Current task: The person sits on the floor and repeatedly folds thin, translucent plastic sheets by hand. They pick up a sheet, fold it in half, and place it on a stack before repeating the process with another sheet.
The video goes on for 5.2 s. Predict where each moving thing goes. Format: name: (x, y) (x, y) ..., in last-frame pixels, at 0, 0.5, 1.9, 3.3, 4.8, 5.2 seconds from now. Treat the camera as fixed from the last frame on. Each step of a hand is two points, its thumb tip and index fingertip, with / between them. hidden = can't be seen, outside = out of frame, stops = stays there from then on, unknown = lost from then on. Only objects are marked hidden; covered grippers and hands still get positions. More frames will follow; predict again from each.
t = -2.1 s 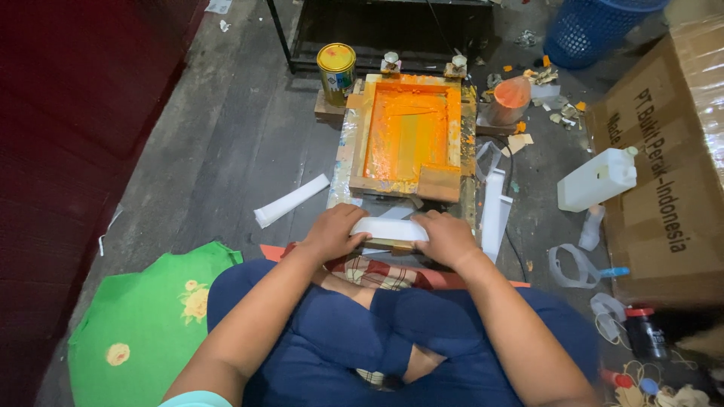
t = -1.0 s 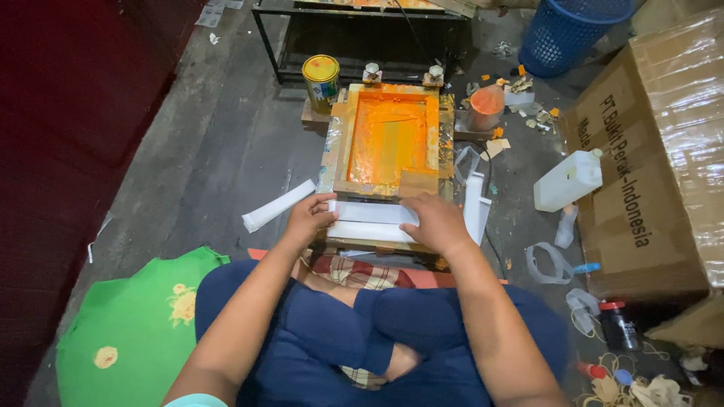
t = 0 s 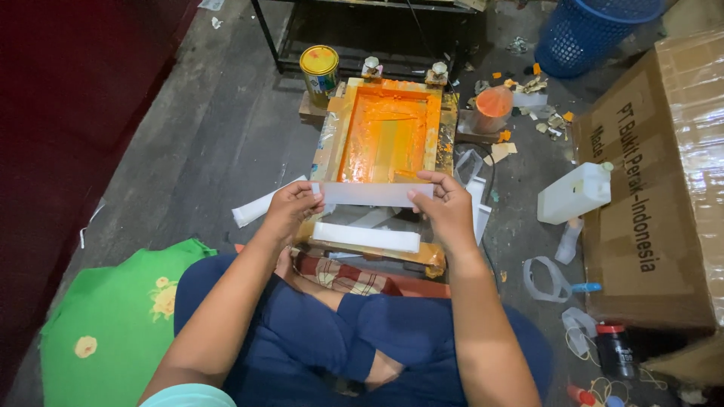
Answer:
translucent plastic strip: (372, 194) (388, 203) (412, 221) (355, 202) (357, 201) (360, 198)
left hand: (320, 196)/(317, 187) (326, 203)/(323, 196) (343, 213)/(338, 204) (292, 197)/(287, 188) (294, 192)/(284, 185) (294, 186)/(288, 180)
right hand: (411, 196)/(418, 177) (398, 204)/(396, 189) (398, 216)/(395, 201) (424, 204)/(420, 190) (425, 205)/(425, 191) (427, 203)/(427, 188)

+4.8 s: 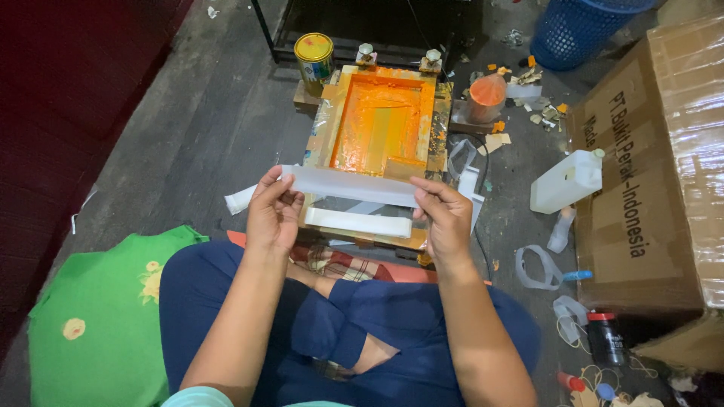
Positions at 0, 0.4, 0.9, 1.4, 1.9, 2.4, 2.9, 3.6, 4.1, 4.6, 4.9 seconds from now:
translucent plastic strip: (351, 187) (353, 183) (357, 180) (370, 192) (389, 200) (399, 194) stops
left hand: (288, 177)/(278, 170) (288, 171)/(282, 165) (370, 184)/(380, 159) (386, 187)/(405, 174) (348, 190)/(369, 178) (338, 191)/(339, 182) (328, 192)/(327, 182) (326, 195)/(324, 187) (327, 197)/(329, 180) (334, 199)/(328, 184) (334, 198)/(328, 184)
right hand: (417, 191)/(418, 177) (419, 189)/(420, 175) (426, 189)/(427, 176) (431, 194)/(432, 183) (451, 196)/(448, 185) (462, 188)/(459, 176) (458, 188)/(462, 175) (457, 192)/(453, 190) (471, 198)/(452, 184) (445, 192)/(464, 167) (455, 189)/(452, 165)

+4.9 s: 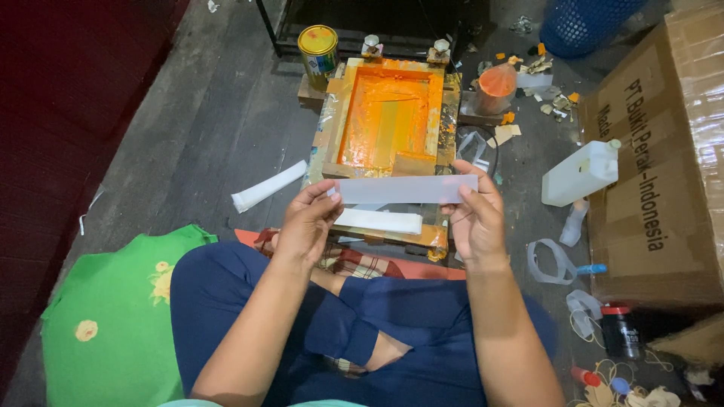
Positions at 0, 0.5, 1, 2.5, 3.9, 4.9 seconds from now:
translucent plastic strip: (403, 190) (427, 206) (445, 222) (370, 196) (370, 191) (371, 197)
left hand: (338, 197)/(332, 183) (363, 208)/(357, 192) (388, 223)/(378, 205) (314, 188)/(302, 179) (335, 192)/(328, 192) (409, 207)/(411, 187)
right hand: (463, 187)/(458, 162) (422, 204)/(418, 182) (393, 215)/(387, 199) (421, 198)/(417, 183) (431, 196)/(432, 181) (422, 211)/(426, 194)

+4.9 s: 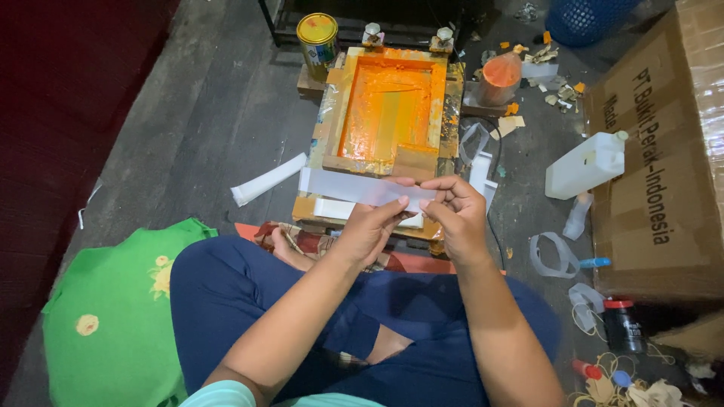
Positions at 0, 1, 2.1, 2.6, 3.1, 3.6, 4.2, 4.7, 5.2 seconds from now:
translucent plastic strip: (369, 190) (372, 191) (392, 188) (392, 188) (392, 189) (390, 188) (363, 196) (340, 208) (317, 207)
left hand: (408, 200)/(409, 180) (364, 190)/(364, 174) (331, 183)/(331, 169) (333, 186)/(332, 172) (332, 185)/(331, 172) (330, 186)/(328, 173) (307, 201)/(303, 185) (288, 215)/(284, 199) (264, 215)/(264, 200)
right hand: (421, 204)/(425, 187) (434, 197)/(438, 181) (458, 190)/(461, 175) (456, 189)/(459, 174) (457, 188)/(460, 173) (454, 187)/(457, 172) (425, 195)/(429, 178) (398, 210)/(405, 188) (375, 213)/(380, 189)

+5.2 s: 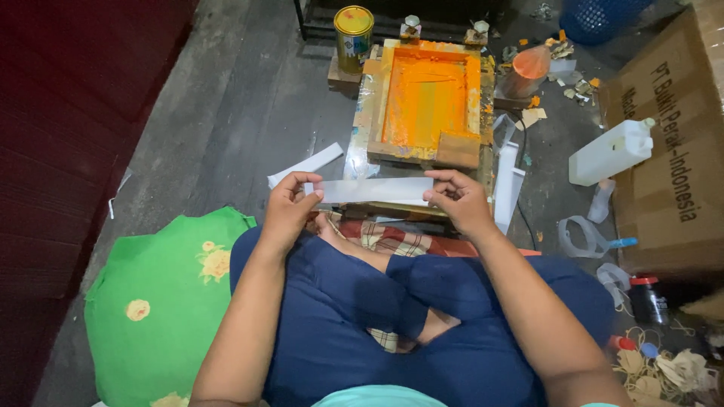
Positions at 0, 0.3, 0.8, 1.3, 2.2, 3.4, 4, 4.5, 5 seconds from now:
translucent plastic strip: (369, 190) (348, 177) (316, 146) (308, 148) (313, 161) stops
left hand: (319, 197)/(318, 183) (301, 187)/(303, 172) (280, 163)/(278, 155) (290, 177)/(285, 159) (288, 180)/(284, 172) (288, 184)/(283, 174) (290, 185)/(286, 177) (288, 181)/(285, 176) (288, 180)/(284, 174)
right hand: (424, 196)/(428, 173) (400, 179)/(400, 161) (359, 130)/(354, 116) (329, 127)/(327, 123) (336, 139)/(337, 138) stops

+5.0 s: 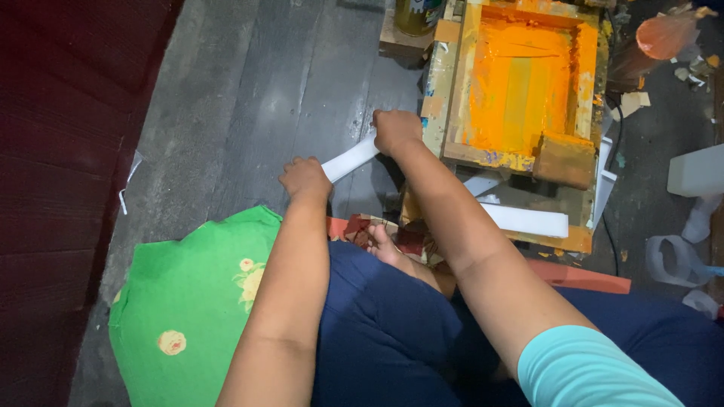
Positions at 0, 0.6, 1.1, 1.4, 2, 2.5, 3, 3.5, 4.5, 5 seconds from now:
left hand: (315, 179)/(309, 170) (316, 178)/(309, 167) (317, 181)/(311, 170) (318, 181)/(312, 169) (323, 177)/(316, 168) (325, 178)/(321, 176) (333, 175)/(324, 171) (334, 178)/(328, 171) (327, 175)/(324, 169) (329, 176)/(325, 169)
right hand: (384, 133)/(380, 124) (384, 132)/(383, 123) (387, 134)/(383, 125) (388, 134)/(383, 123) (389, 151)/(380, 125) (390, 144)/(381, 125) (393, 147)/(384, 127) stops

